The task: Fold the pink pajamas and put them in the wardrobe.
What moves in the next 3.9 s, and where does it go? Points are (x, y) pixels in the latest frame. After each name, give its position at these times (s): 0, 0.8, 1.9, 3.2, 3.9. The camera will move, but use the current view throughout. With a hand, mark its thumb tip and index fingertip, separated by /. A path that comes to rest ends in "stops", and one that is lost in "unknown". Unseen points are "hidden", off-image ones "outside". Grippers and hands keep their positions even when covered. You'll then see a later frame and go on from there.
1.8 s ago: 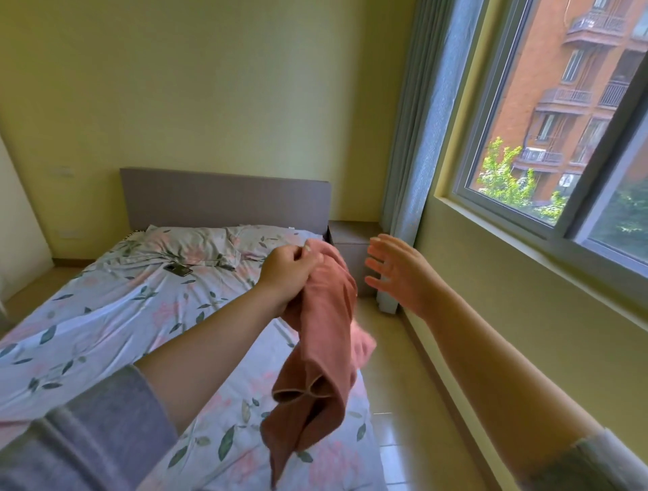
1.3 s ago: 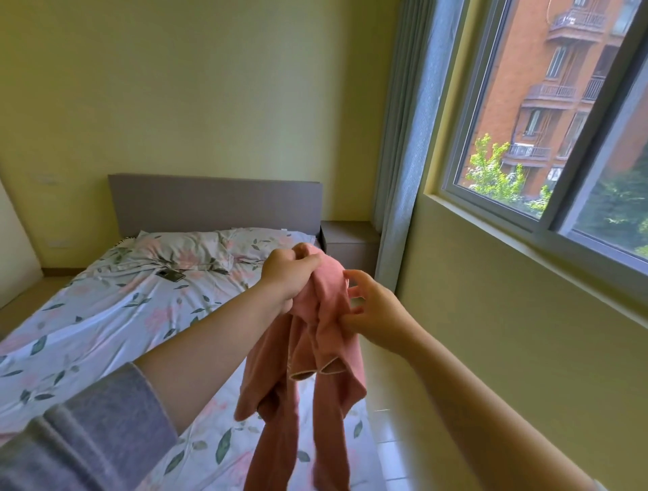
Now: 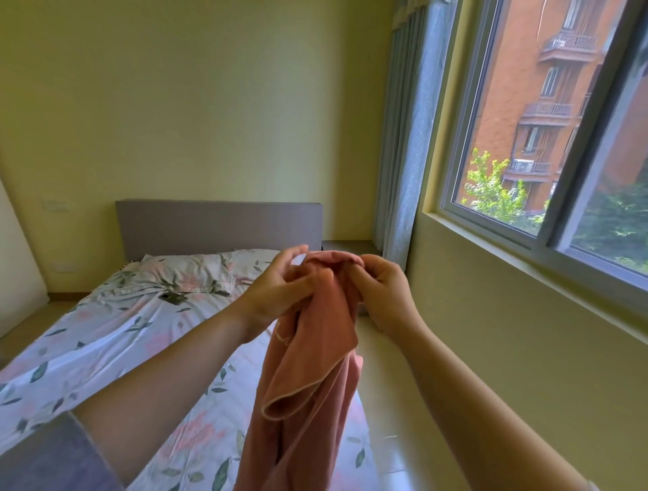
pink pajama shirt: (309, 375) (319, 366) (355, 399) outside outside
left hand: (332, 273)/(318, 252) (342, 256)/(340, 265) (318, 308)/(305, 323) outside (238, 462)/(232, 466)
right hand: (349, 265)/(340, 274) (359, 272)/(351, 281) (425, 290)/(420, 298) (356, 445)/(349, 458) (316, 446)/(315, 447)

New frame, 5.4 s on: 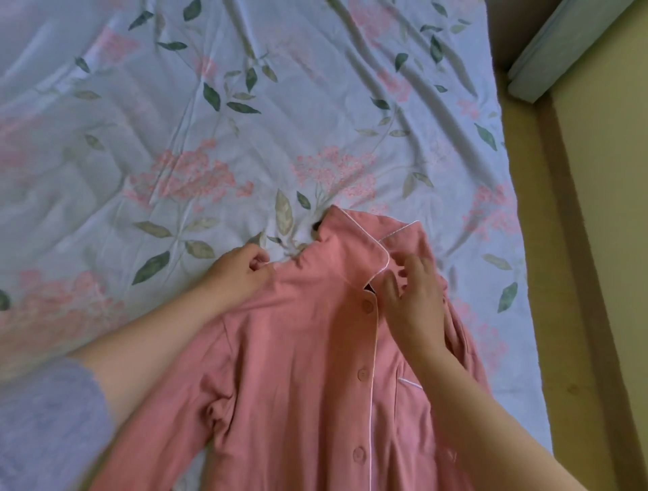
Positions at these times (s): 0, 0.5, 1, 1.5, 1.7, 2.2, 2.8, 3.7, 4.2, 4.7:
pink pajama shirt: (329, 380) (312, 404) (291, 394) (266, 377) (252, 376) (225, 374) (169, 387) (197, 411) (333, 456) (331, 428)
left hand: (273, 263)/(268, 261) (172, 341)/(188, 361) (176, 375)/(167, 368) (98, 311)/(54, 314) (67, 310)/(72, 312) outside outside outside (321, 286)/(331, 311) (239, 397)/(236, 391)
right hand: (388, 274)/(391, 256) (228, 291)/(220, 281) (213, 303)/(216, 301) (210, 259)/(219, 259) (214, 259)/(224, 260) (207, 269)/(219, 262) (155, 249)/(164, 252) (222, 337)/(242, 309) (443, 374)/(429, 379) (408, 344)/(414, 343)

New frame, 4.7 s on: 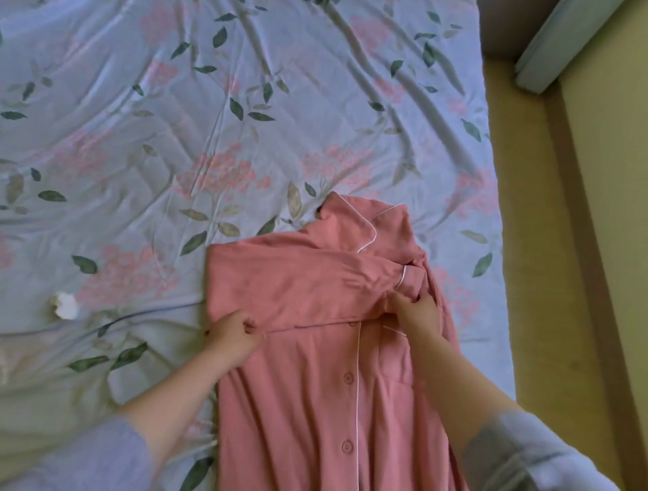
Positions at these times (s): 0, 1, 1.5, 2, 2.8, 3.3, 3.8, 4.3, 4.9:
pink pajama shirt: (329, 359) (327, 402) (292, 410) (289, 423) (367, 386) (365, 363) (375, 360) (374, 354) (406, 358)
left hand: (260, 336)/(258, 331) outside outside outside (413, 326)/(417, 308) (429, 283)/(432, 274) (464, 266)/(455, 262) (455, 247)/(443, 250) (467, 290)/(457, 248)
right hand: (391, 299)/(397, 299) (210, 392)/(237, 386) (203, 385)/(190, 399) (288, 420)/(273, 412) (449, 361)/(456, 363) (435, 338)/(455, 340) (506, 366)/(503, 365) (545, 350)/(536, 338) (644, 366)/outside

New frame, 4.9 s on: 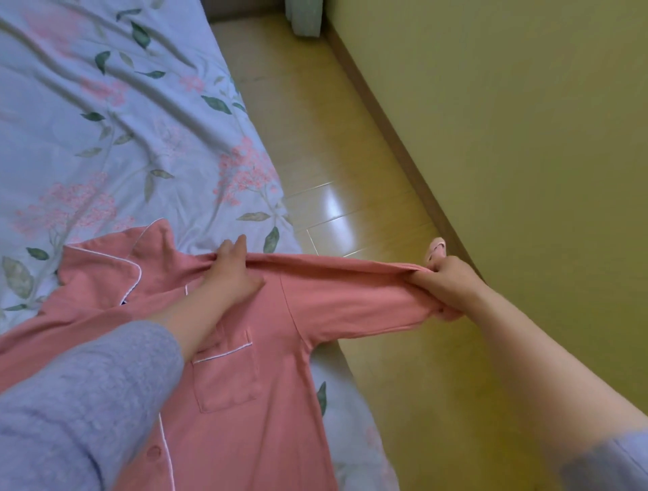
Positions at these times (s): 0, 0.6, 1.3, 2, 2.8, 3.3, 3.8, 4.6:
pink pajama shirt: (202, 395) (220, 413) (235, 422) outside (138, 450) (136, 438) (148, 426) (172, 406)
left hand: (264, 277)/(241, 238) (344, 257)/(352, 265) (350, 233)/(349, 223) (145, 377)/(175, 392) outside outside (23, 399)/outside (167, 374)/(134, 317)
right hand: (410, 274)/(422, 290) (410, 282)/(408, 284) (546, 334)/(535, 341) (232, 273)/(221, 295) (106, 391)/(102, 387) (122, 384)/(118, 365) (201, 347)/(217, 311) (261, 264)/(273, 259)

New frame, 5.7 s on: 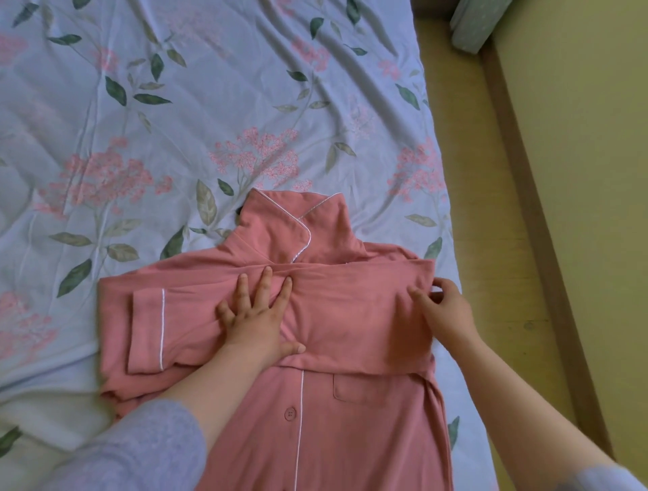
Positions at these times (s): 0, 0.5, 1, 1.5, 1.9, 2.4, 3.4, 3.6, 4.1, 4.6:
pink pajama shirt: (294, 380) (290, 387) (274, 424) (273, 443) (278, 442) (278, 473) (267, 471) (266, 474) (268, 465) (277, 423)
left hand: (305, 345)/(289, 276) (299, 345)/(285, 282) outside/(289, 453) outside outside outside outside outside outside (240, 455)/(248, 448)
right hand: (410, 288)/(423, 284) (414, 366)/(422, 370) outside outside outside outside outside outside outside (320, 466)/(319, 475)

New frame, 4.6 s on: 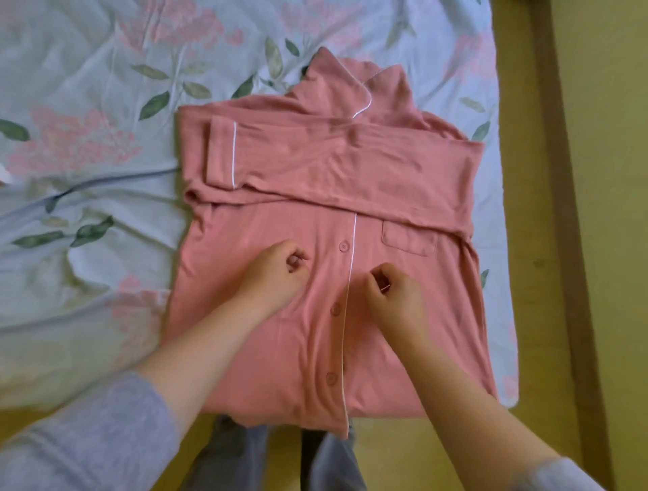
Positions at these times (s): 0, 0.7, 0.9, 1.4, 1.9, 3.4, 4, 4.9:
pink pajama shirt: (334, 243) (345, 217) (341, 216) (344, 208) (343, 206) (329, 322) (336, 343) (345, 317)
left hand: (300, 264)/(307, 261) (319, 137)/(308, 100) (310, 141)/(292, 78) (308, 141)/(290, 114) (304, 105)/(292, 100) (298, 401)/(297, 379) (289, 349)/(295, 334) (293, 212)/(248, 203)
right hand: (369, 280)/(368, 286) (416, 143)/(426, 117) (403, 150)/(420, 113) (401, 147)/(421, 136) (428, 126)/(457, 125) (411, 402)/(418, 402) (427, 365)/(416, 346) (438, 229)/(468, 238)

